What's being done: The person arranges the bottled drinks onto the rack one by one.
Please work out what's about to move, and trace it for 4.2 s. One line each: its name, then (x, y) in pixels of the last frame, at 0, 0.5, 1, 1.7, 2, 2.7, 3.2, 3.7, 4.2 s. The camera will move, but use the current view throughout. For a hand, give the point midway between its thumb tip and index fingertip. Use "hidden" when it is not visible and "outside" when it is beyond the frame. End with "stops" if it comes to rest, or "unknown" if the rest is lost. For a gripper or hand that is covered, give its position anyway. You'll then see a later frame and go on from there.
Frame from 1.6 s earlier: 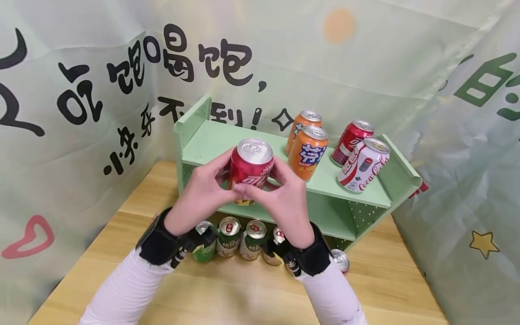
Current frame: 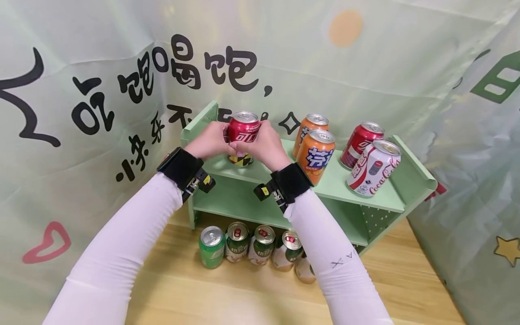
left hand: (244, 146) (244, 142) (245, 137) (243, 139) (239, 146) (260, 195) (302, 224) (338, 244) (349, 266)
right hand: (249, 136) (249, 130) (250, 126) (256, 125) (257, 134) (266, 186) (315, 220) (354, 241) (358, 257)

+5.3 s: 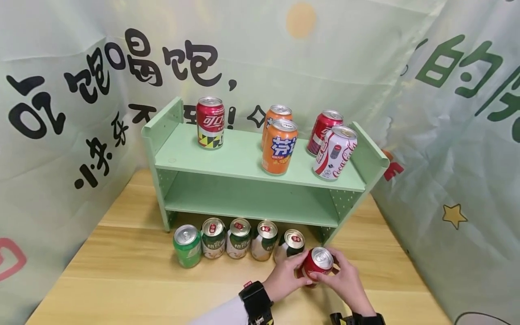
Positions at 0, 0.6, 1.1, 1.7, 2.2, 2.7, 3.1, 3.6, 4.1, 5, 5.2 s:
red Coca-Cola can with purple pattern: (317, 265) (303, 276) (302, 275) (294, 245) (251, 244) (213, 244) (198, 235) (186, 193) (189, 180) (194, 159) (195, 155)
left hand: (315, 267) (310, 279) (308, 280) (302, 250) (269, 241) (223, 240) (204, 236) (191, 204) (189, 187) (195, 165) (197, 159)
right hand: (322, 263) (310, 277) (311, 277) (309, 246) (274, 239) (223, 237) (205, 233) (194, 195) (194, 177) (197, 154) (197, 149)

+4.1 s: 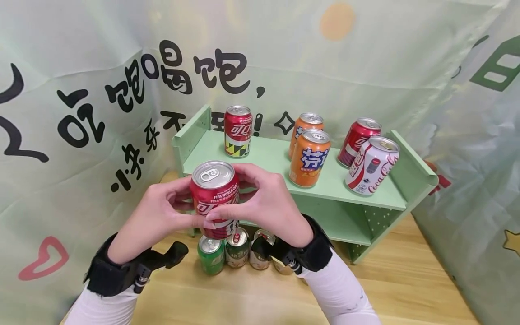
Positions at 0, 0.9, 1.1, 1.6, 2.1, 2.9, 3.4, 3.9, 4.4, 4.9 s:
red Coca-Cola can with purple pattern: (215, 200) (219, 174) (220, 170) (223, 162) (227, 155) (230, 149) (229, 146) stops
left hand: (215, 199) (221, 175) (223, 169) (224, 162) (229, 153) (231, 145) (231, 141) (220, 153) (227, 193) (250, 218)
right hand: (219, 191) (223, 165) (223, 159) (225, 152) (233, 143) (235, 137) (235, 136) (244, 145) (248, 177) (261, 211)

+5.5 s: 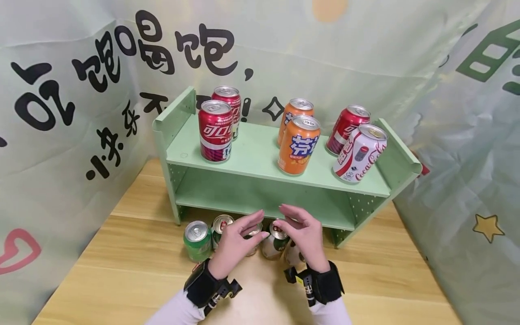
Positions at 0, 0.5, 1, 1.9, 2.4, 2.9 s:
dark green and cream can with gold lid: (292, 254) (292, 254) (292, 254) (316, 248) (320, 244) (340, 229)
left hand: (269, 223) (296, 238) (323, 240) (317, 251) (328, 244) (342, 230)
right hand: (283, 216) (312, 235) (316, 247) (309, 252) (316, 253) (328, 240)

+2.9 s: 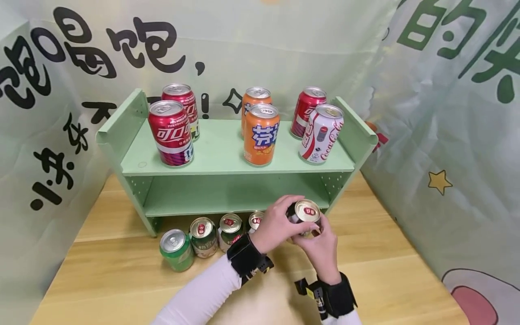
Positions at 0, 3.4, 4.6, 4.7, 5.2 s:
dark green and cream can with gold lid: (303, 218) (302, 181) (295, 178) stops
left hand: (315, 212) (301, 162) (268, 221) stops
right hand: (305, 223) (296, 179) (268, 232) (267, 233) (261, 233)

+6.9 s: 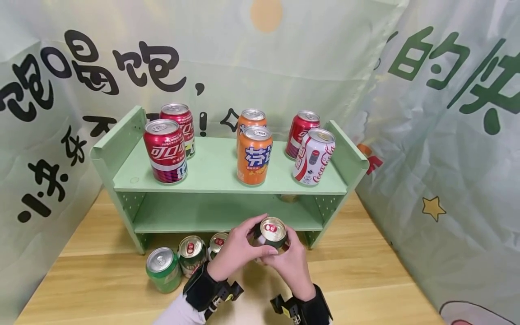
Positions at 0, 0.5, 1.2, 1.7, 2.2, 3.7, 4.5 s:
dark green and cream can with gold lid: (271, 237) (280, 225) (297, 211) (302, 205) (301, 203) (296, 205) (296, 205)
left hand: (278, 232) (288, 219) (303, 207) (306, 194) (306, 189) (232, 223) (222, 246)
right hand: (274, 240) (284, 227) (302, 215) (306, 203) (305, 194) (260, 225) (226, 249)

